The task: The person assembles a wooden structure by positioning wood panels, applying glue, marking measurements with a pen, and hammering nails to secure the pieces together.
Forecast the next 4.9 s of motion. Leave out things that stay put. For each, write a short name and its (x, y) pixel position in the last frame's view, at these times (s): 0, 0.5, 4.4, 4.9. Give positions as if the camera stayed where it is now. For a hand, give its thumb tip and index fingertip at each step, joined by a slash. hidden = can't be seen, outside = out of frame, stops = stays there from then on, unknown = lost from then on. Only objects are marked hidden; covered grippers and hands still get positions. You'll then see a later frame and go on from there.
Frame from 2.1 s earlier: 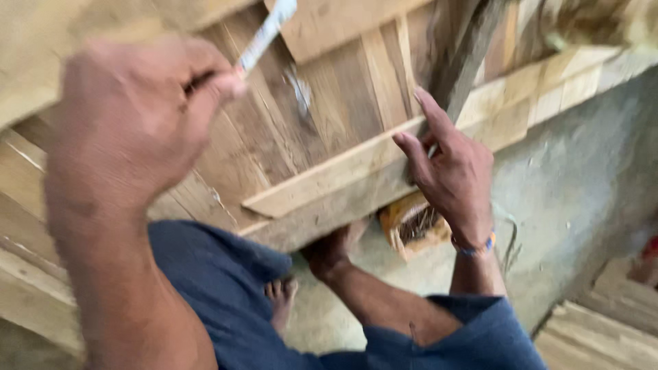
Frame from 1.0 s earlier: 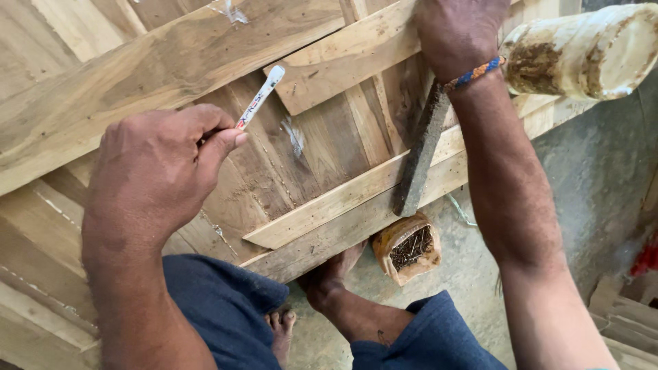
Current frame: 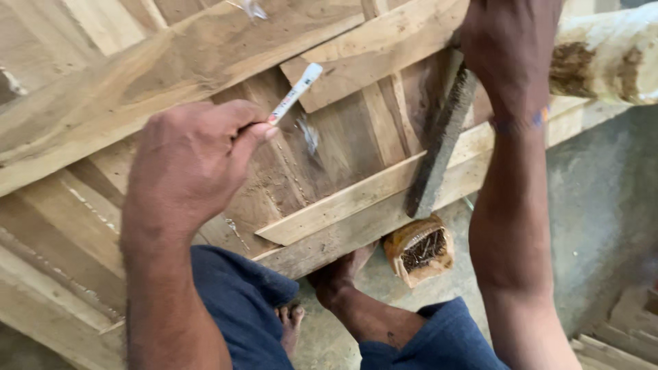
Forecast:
white marker pen with black tip: (282, 108) (309, 126) (270, 115) (280, 121)
left hand: (268, 130)/(260, 127) (299, 137)/(284, 131) (255, 125)/(248, 128) (268, 131)/(255, 133)
right hand: (454, 17)/(449, 5) (356, 147)/(367, 84) outside unknown

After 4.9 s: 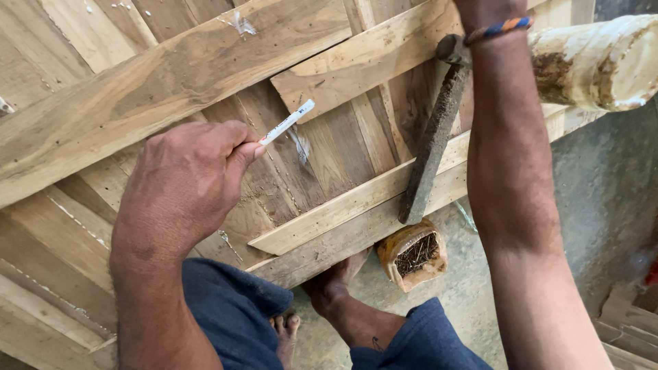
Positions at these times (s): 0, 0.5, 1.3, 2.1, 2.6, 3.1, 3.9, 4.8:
white marker pen with black tip: (271, 136) (277, 131) (274, 144) (264, 147) (265, 144) (273, 145) (265, 138) (339, 134)
left hand: (260, 147)/(247, 148) (263, 143)/(253, 145) (262, 155)/(247, 156) (251, 156)/(234, 160) (252, 155)/(234, 158) (262, 153)/(250, 154) (247, 144)/(239, 145) (337, 174)/(331, 164)

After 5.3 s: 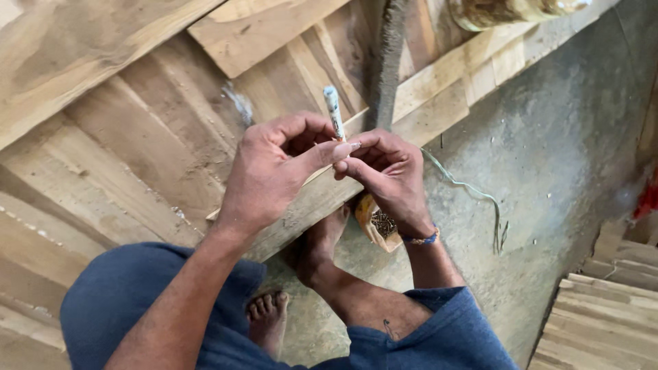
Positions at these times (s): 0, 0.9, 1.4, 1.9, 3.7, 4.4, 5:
white marker pen with black tip: (338, 128) hidden hidden hidden hidden (567, 45) (357, 85)
left hand: (340, 148)/(338, 139) (337, 161)/(335, 126) (337, 156)/(332, 123) (335, 155)/(330, 120) (331, 152)/(329, 117) (327, 151)/(323, 118) (338, 135)/(331, 95)
right hand: (343, 163)/(346, 150) (615, 14)/(619, 31) unknown

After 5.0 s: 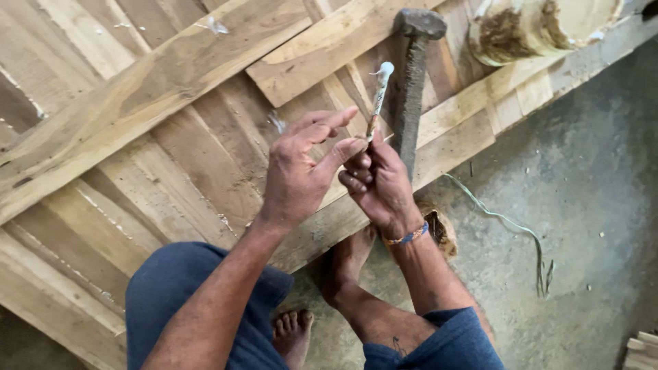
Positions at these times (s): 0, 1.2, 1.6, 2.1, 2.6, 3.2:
white marker pen with black tip: (377, 106) (348, 123) (348, 131) (228, 76) (34, 59) outside
left hand: (357, 145)/(352, 112) (340, 136)/(334, 129) (342, 145)/(336, 139) (209, 70)/(199, 85) outside/(10, 72) outside
right hand: (382, 128)/(366, 144) (465, 128)/(383, 102) (423, 144)/(392, 98) (414, 136)/(401, 115) (377, 147)/(378, 117) (370, 148)/(372, 117)

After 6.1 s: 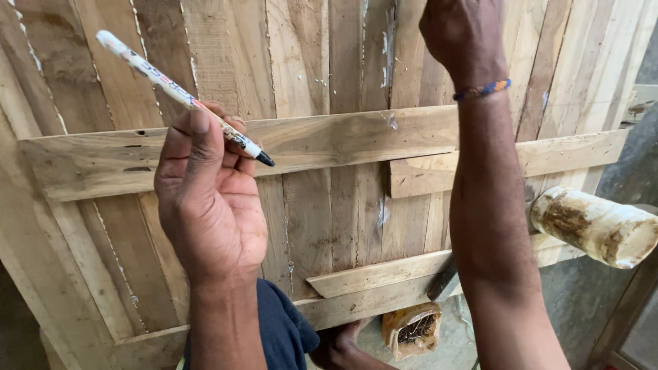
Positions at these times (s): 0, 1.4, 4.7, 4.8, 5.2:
white marker pen with black tip: (185, 98) (275, 129) (300, 127) (308, 126) (417, 172)
left hand: (205, 124)/(205, 114) (276, 128)/(276, 129) (295, 142)/(292, 149) (304, 138)/(302, 145) (411, 196)/(409, 180)
right hand: outside/(440, 12) (474, 266)/(477, 248) unknown

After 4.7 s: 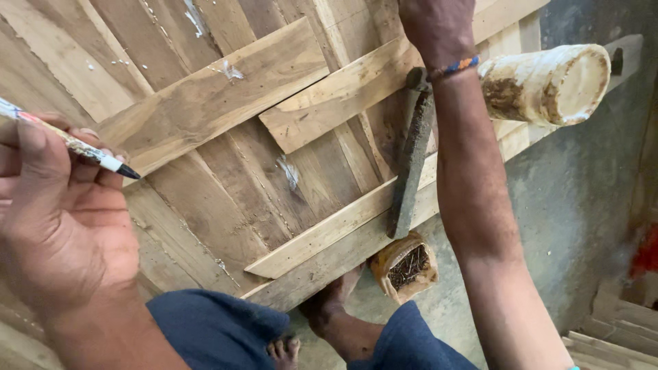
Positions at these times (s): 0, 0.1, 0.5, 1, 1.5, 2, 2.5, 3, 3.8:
white marker pen with black tip: (46, 128) (55, 124) (236, 123) (303, 156) (302, 159) (299, 161) (301, 161) (278, 150) (283, 152)
left hand: (50, 148)/(55, 157) (60, 139)/(64, 147) (241, 151)/(235, 134) (288, 178)/(292, 164) (293, 179)/(289, 168) (289, 174)/(284, 166) (288, 172)/(284, 165) (268, 170)/(262, 157) (272, 170)/(268, 163)

